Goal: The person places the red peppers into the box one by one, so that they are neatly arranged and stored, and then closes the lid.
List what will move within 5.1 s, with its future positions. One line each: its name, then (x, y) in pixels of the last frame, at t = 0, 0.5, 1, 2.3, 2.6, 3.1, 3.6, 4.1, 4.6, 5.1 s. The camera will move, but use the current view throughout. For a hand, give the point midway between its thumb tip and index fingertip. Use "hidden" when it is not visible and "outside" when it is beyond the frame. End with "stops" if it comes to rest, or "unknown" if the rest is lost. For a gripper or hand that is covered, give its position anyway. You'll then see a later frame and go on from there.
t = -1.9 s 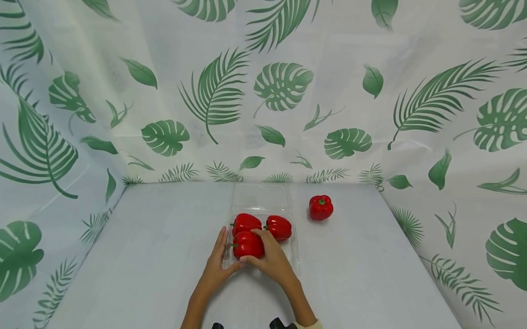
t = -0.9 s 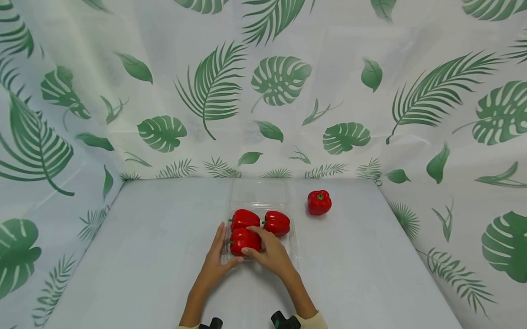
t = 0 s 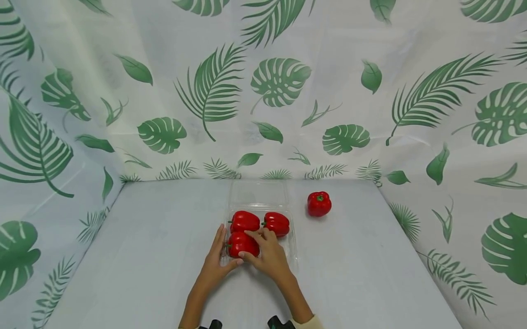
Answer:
right hand: (253, 242) (253, 242) (253, 243) (256, 244) (256, 244) (256, 245) (258, 244) (298, 218) (335, 206) (330, 204)

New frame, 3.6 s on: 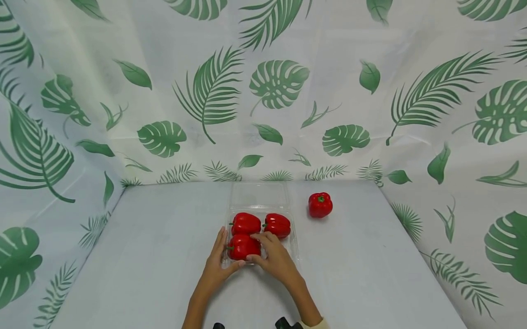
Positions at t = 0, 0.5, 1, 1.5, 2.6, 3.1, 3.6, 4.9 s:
red bell pepper: (320, 205) (320, 205) (320, 205) (320, 204) (322, 209) (321, 211) (319, 213) (289, 229)
right hand: (259, 246) (298, 219) (336, 207) (331, 205) (331, 210) (330, 212) (328, 212) (300, 228)

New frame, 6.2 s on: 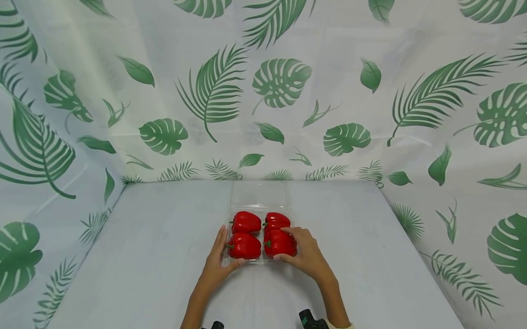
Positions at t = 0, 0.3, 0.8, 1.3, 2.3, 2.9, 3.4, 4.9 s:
right hand: (286, 243) (284, 242) (286, 240) (285, 241) (285, 243) (291, 238) (299, 230) (300, 199)

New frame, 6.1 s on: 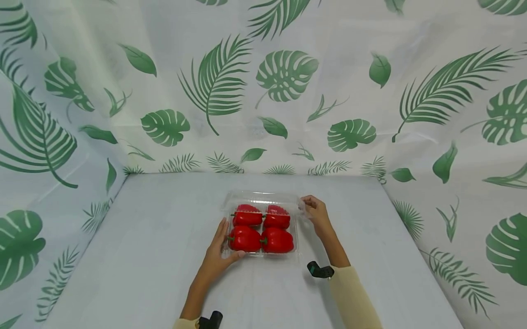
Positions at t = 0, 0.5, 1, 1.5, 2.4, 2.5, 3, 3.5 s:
right hand: (310, 204) (306, 209) (307, 215) (310, 231) (308, 255) stops

